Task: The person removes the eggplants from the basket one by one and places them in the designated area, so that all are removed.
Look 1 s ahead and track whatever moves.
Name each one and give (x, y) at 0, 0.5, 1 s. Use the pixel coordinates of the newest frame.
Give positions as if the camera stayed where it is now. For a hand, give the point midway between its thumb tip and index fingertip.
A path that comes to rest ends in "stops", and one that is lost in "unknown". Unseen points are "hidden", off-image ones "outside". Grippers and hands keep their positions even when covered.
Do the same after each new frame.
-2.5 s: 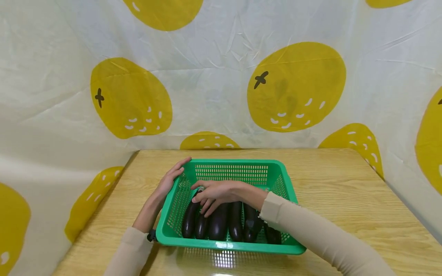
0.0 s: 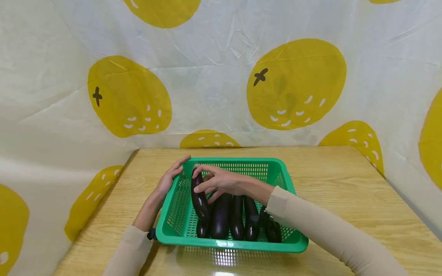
dark purple eggplant: (199, 195) (211, 183) (232, 165)
right hand: (198, 184) (210, 175) (231, 157)

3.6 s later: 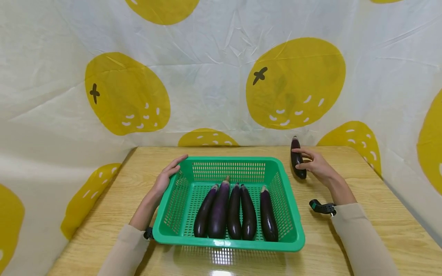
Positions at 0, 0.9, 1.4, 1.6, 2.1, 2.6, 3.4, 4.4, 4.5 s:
right hand: (299, 158) (296, 162) (296, 162) (296, 162) (296, 161) (296, 161) (300, 155) (283, 143) (280, 143)

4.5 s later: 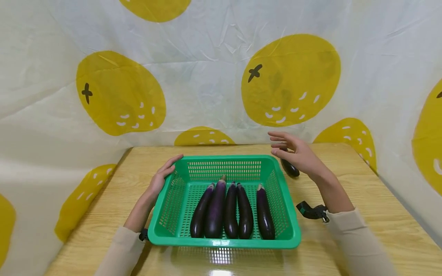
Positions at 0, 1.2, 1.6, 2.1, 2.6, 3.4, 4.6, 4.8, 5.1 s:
dark purple eggplant: (201, 210) (201, 210) (201, 210) (199, 211) (192, 210) (195, 203) (193, 185) (194, 179) (195, 173)
right hand: (276, 141) (207, 171) (201, 187) (195, 195) (195, 198) (195, 187) (192, 169) (194, 161) (195, 154)

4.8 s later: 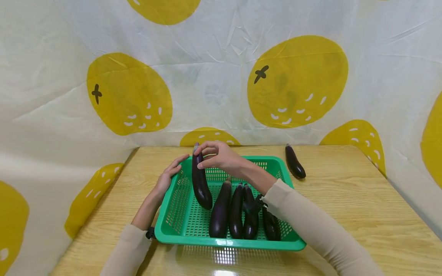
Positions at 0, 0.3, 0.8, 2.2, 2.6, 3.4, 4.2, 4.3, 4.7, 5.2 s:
dark purple eggplant: (200, 179) (201, 172) (211, 164) (258, 142) (274, 141) (305, 141) (313, 142) (314, 143) (315, 145) (315, 150)
right hand: (200, 161) (202, 154) (209, 149) (260, 131) (277, 129) (312, 131) (315, 138) (316, 138) (318, 142) (319, 147)

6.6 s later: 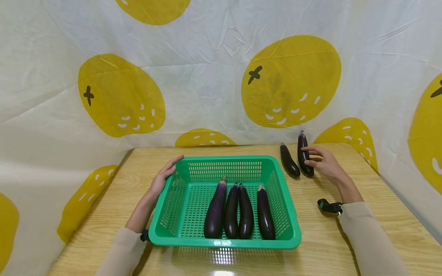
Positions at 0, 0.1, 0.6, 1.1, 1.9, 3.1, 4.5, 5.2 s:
dark purple eggplant: (304, 155) (304, 156) (304, 160) (301, 161) (301, 161) (300, 160) (298, 159) (300, 165)
right hand: (309, 156) (308, 157) (308, 158) (306, 160) (306, 161) (307, 162) (306, 160) (312, 146)

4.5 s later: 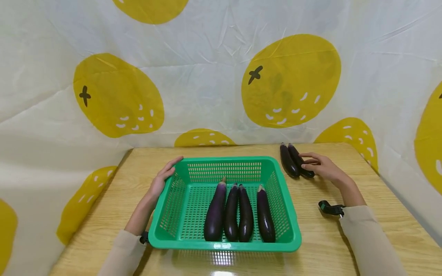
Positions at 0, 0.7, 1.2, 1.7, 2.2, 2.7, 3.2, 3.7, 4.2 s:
right hand: (306, 160) (313, 146) (300, 144) (284, 143) (260, 147) (233, 166) (221, 184) (218, 192) (218, 193)

